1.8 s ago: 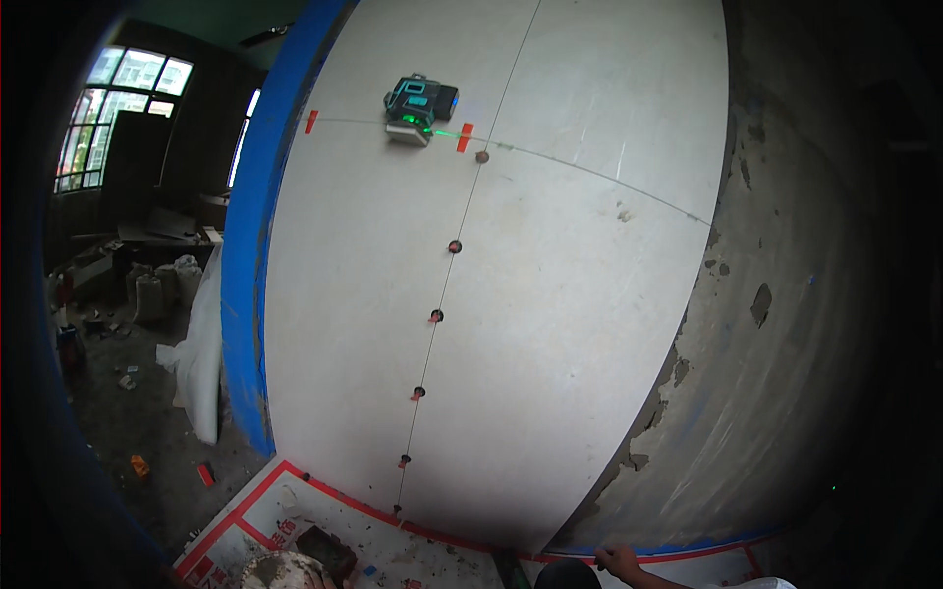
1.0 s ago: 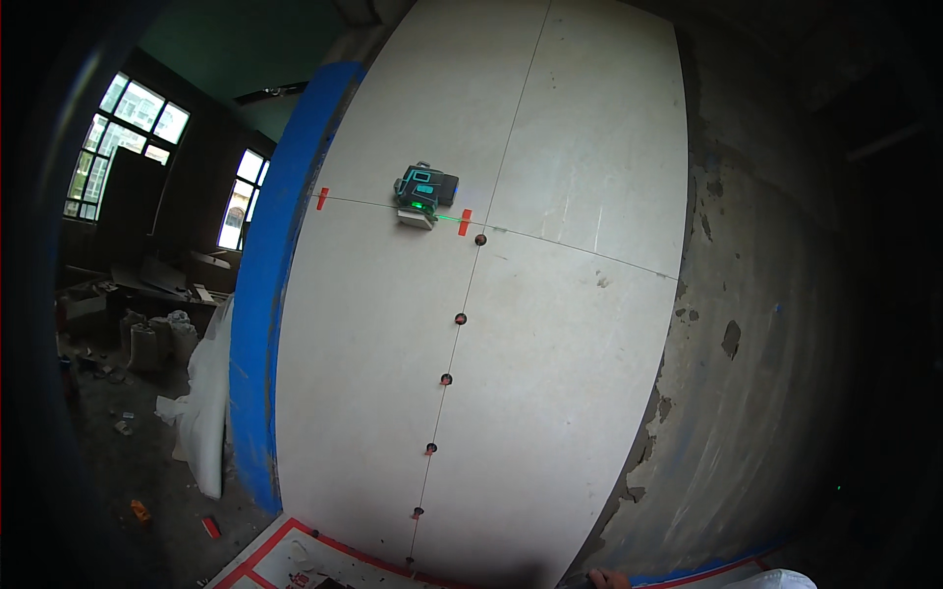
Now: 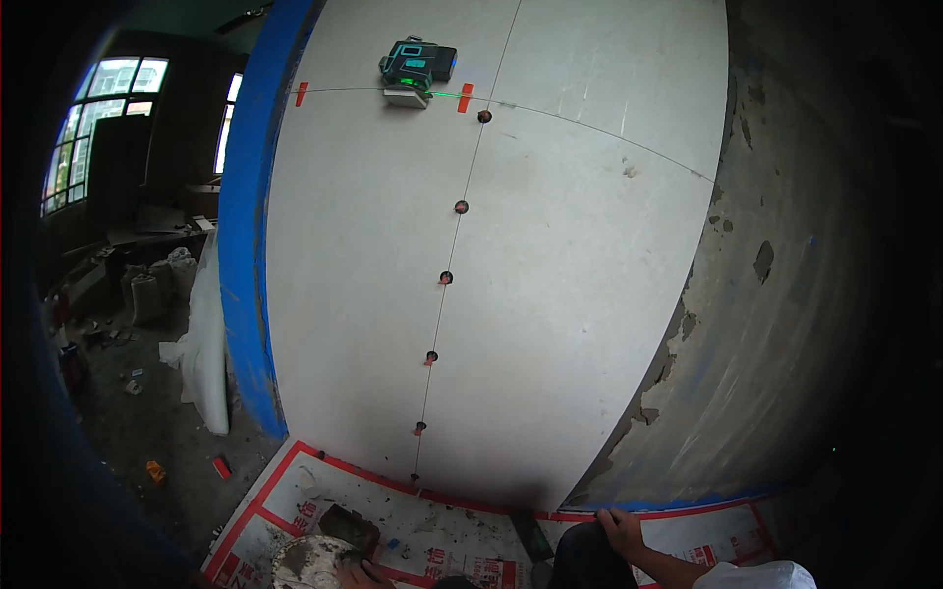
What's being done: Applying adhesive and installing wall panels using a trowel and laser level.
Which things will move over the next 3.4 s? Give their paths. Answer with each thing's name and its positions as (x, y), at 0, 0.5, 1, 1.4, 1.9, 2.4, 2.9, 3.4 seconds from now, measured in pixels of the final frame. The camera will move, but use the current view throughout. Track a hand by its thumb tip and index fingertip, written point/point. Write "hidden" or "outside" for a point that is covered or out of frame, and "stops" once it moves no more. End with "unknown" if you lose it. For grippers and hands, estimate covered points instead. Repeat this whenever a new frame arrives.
left hand: (366, 560)/(354, 558) (370, 555)/(346, 541) (504, 300)/(485, 288) (553, 23)/(530, 9) (557, 8)/outside (558, 21)/outside outside (582, 2)/outside
right hand: (601, 512)/(607, 521) (578, 434)/(578, 429) (749, 220)/(751, 211) (759, 105)/(758, 99) (751, 45)/(750, 34) outside outside outside

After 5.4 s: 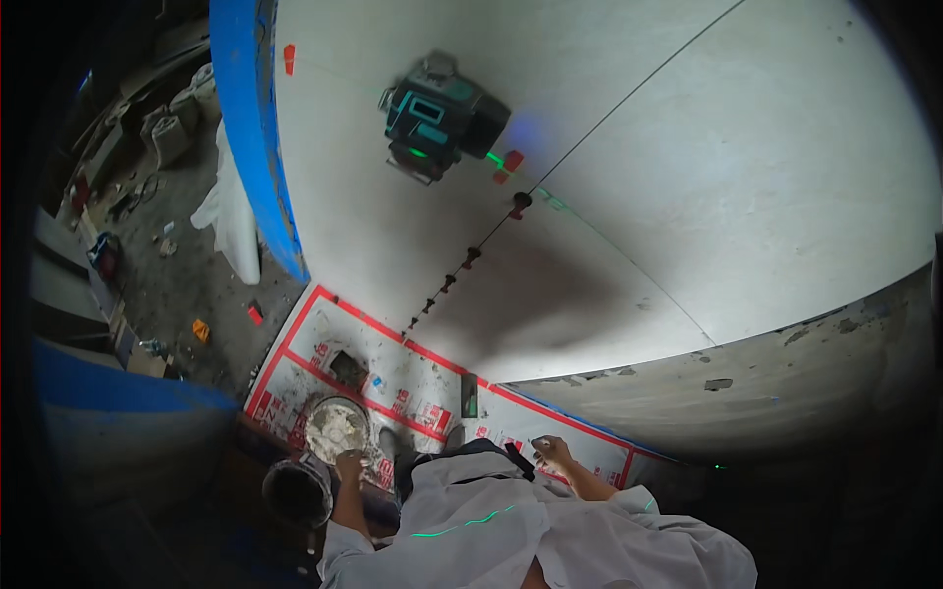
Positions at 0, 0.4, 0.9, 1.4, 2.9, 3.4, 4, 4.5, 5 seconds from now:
left hand: (363, 440)/(369, 442) (349, 435)/(351, 451) (392, 446)/(388, 454) (363, 424)/(338, 419) (339, 427)/(318, 425) (344, 426)/(324, 423) (343, 426)/(324, 425) stops
right hand: (535, 437)/(534, 442) (519, 425)/(519, 429) (511, 445)/(513, 451) (505, 417)/(506, 422) (476, 403)/(473, 409) (475, 397)/(473, 403) stops

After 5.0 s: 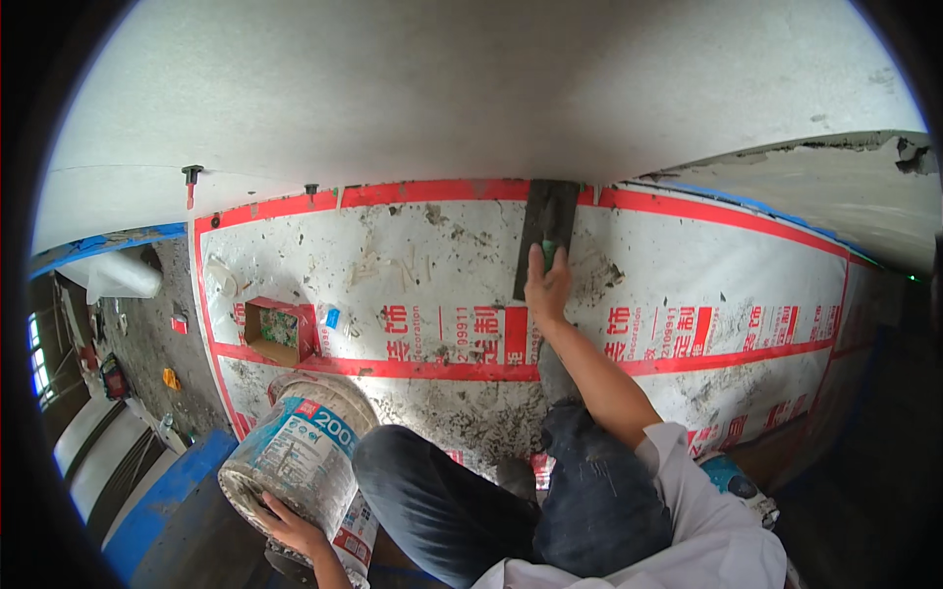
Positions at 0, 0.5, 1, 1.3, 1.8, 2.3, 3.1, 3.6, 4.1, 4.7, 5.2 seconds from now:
flat steel trowel with green handle: (547, 240) (545, 234) (542, 226) (526, 236) (546, 235) (550, 235) (556, 231) (559, 220) (559, 219) (562, 217) (561, 226)
left hand: (266, 491)/(252, 493) (268, 490)/(252, 489) (263, 499)/(252, 493) (323, 475)/(302, 464) (560, 251)/(539, 259) (569, 245)/(554, 257) (580, 232)/(571, 255) (581, 221)/(577, 242) (581, 218)/(576, 242) (584, 213)/(579, 237) (582, 231)/(574, 252)
right hand: (538, 246)/(548, 251) (528, 239)/(542, 236) (525, 243)/(538, 244) (562, 235)/(574, 241) (584, 193)/(595, 188) (587, 188)/(601, 182) stops

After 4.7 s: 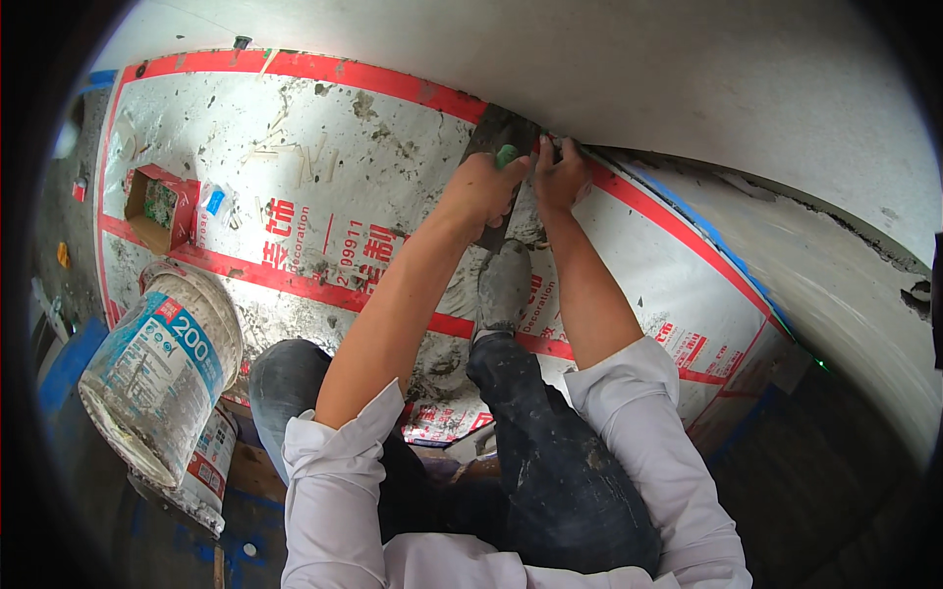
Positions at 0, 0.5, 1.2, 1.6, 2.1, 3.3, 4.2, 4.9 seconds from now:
flat steel trowel with green handle: (500, 158) (493, 167) (452, 190) (443, 224) stops
left hand: (528, 162)/(510, 186) (516, 181)/(496, 201) (465, 224)/(436, 220) (318, 325)/(308, 297) (161, 402)/(130, 414) (129, 449)/(122, 429) (106, 415)/(85, 396) (166, 377)/(125, 375)
right hand: (542, 135)/(555, 133) (545, 136)/(559, 134) (536, 180)/(548, 190) (567, 269)/(560, 267) (611, 455)/(629, 413) (401, 539)/(432, 502) (601, 510)/(619, 476) (337, 438)/(390, 401)

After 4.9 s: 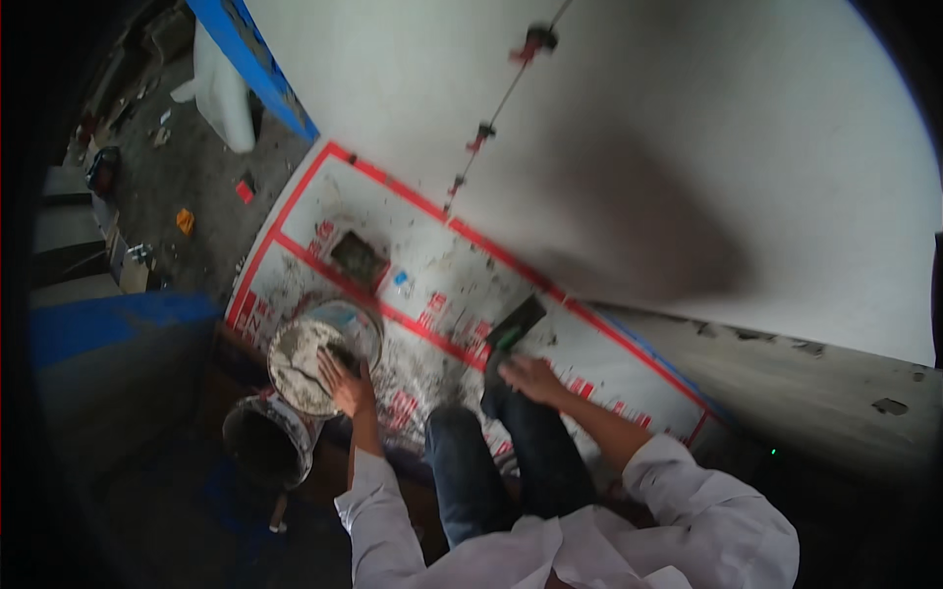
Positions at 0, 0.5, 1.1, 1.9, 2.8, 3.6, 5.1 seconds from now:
flat steel trowel with green handle: (514, 325) (514, 325) (515, 338) (522, 338) (522, 340) (529, 317) (529, 306)
left hand: (370, 356)/(331, 344) (352, 366)/(324, 364) (355, 368)/(333, 366) (444, 233)/(441, 232) (447, 228)/(443, 226) (439, 288)/(429, 264) (526, 329)/(514, 321)
right hand: (509, 367)/(516, 369) (521, 339)/(521, 347) (517, 343)/(526, 347) (521, 357)/(528, 361) (522, 354)/(527, 359) (535, 326)/(533, 336) (558, 299)/(565, 302)

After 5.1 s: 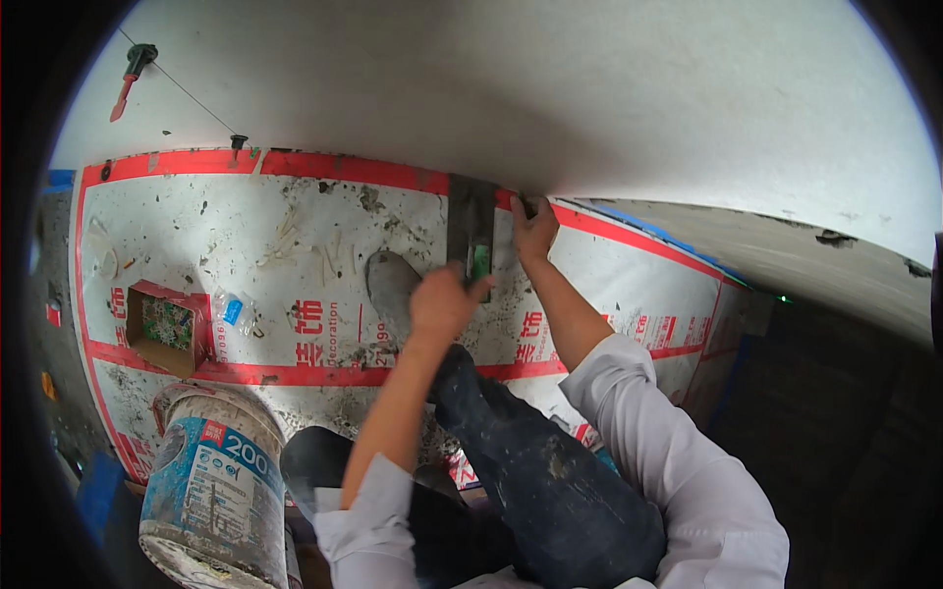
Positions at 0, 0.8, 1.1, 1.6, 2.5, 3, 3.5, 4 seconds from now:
left hand: (481, 278)/(451, 269) (479, 287)/(458, 285) (489, 267)/(469, 270) (497, 253)/(482, 267) (507, 240)/(496, 263) (507, 243)/(494, 263) (503, 244)/(491, 264) (495, 256)/(479, 270)

